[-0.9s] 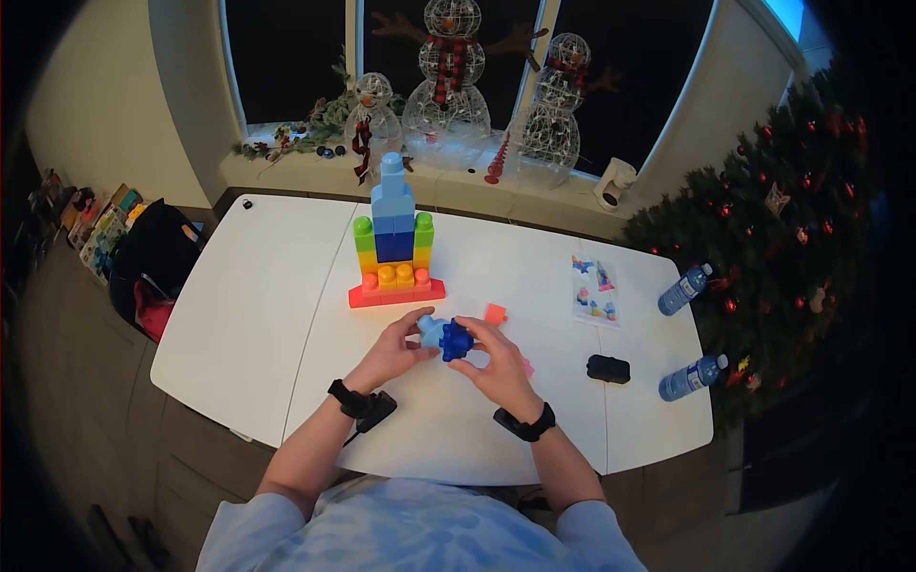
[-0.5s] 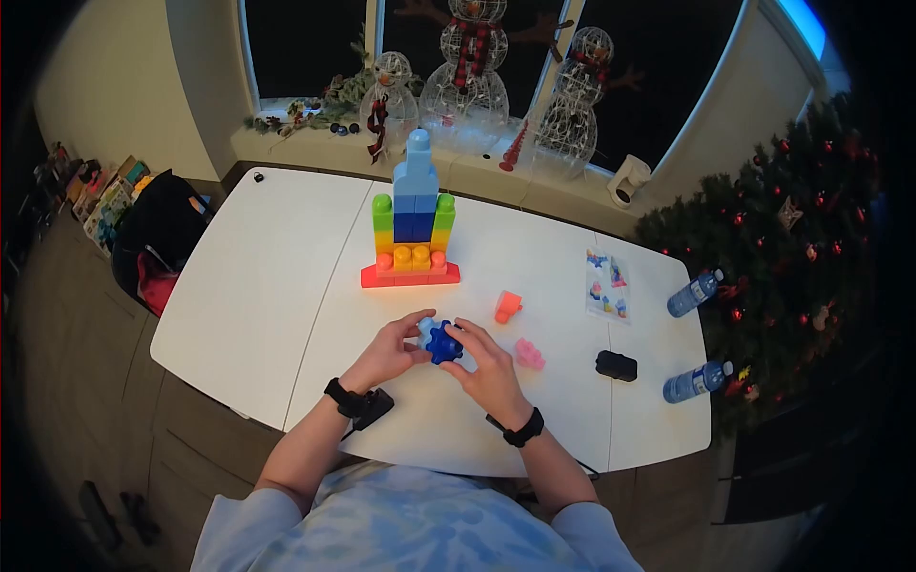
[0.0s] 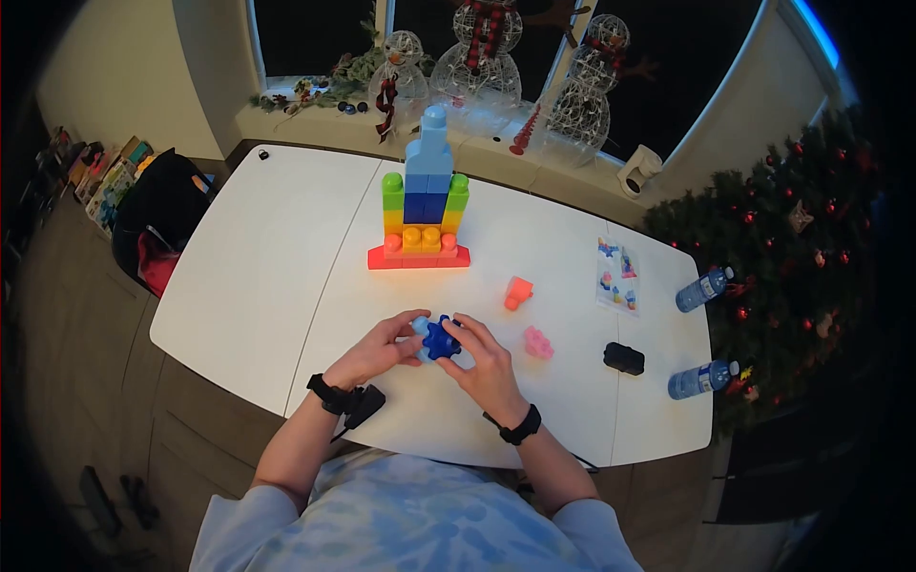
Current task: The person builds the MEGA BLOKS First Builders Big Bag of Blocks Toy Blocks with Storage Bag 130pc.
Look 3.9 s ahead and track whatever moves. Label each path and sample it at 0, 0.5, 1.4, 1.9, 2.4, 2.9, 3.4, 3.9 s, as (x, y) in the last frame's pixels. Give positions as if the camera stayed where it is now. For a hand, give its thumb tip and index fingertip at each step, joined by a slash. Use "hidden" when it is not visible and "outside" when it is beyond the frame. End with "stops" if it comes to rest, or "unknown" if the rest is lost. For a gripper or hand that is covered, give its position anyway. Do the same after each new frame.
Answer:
dark blue gear piece: (441, 339) (432, 344) (405, 301) stops
small light blue block: (422, 330) (414, 332) (393, 286) stops
small coral block: (518, 293) (518, 293) (518, 293) (518, 293) (502, 306) (454, 352) (448, 349) (446, 355)
pink gear piece: (538, 343) (538, 343) (538, 343) (541, 336) (543, 343) (478, 351) (484, 343) (474, 351)
left hand: (423, 337)/(431, 313) (418, 332)/(424, 321) (397, 311)/(398, 276) (507, 312)/(524, 267) (510, 312)/(507, 292) (453, 316)/(476, 338) (442, 311)/(458, 335) (442, 310)/(458, 345)
right hand: (440, 357)/(446, 319) (430, 361)/(436, 321) (509, 341)/(523, 297) (540, 333)/(539, 314) (553, 332)/(561, 319) (492, 346)/(489, 331) (492, 339)/(485, 326) (478, 351)/(475, 337)

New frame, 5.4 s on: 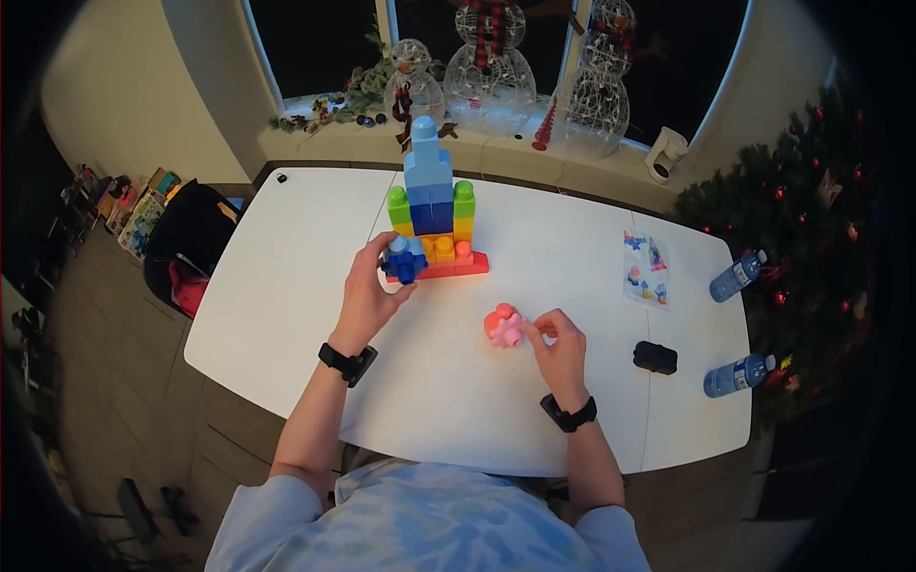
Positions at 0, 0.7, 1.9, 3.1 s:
small light blue block: (401, 249) (424, 242) stops
small coral block: (499, 320) (503, 319) (500, 314) (443, 238)
pink gear piece: (508, 330) (513, 329) (509, 323) (444, 251)
left hand: (411, 283)/(392, 232) (412, 273)/(412, 222) stops
right hand: (524, 318)/(540, 325) (525, 317)/(536, 317) (501, 329)/(500, 293) (448, 246)/(453, 227)

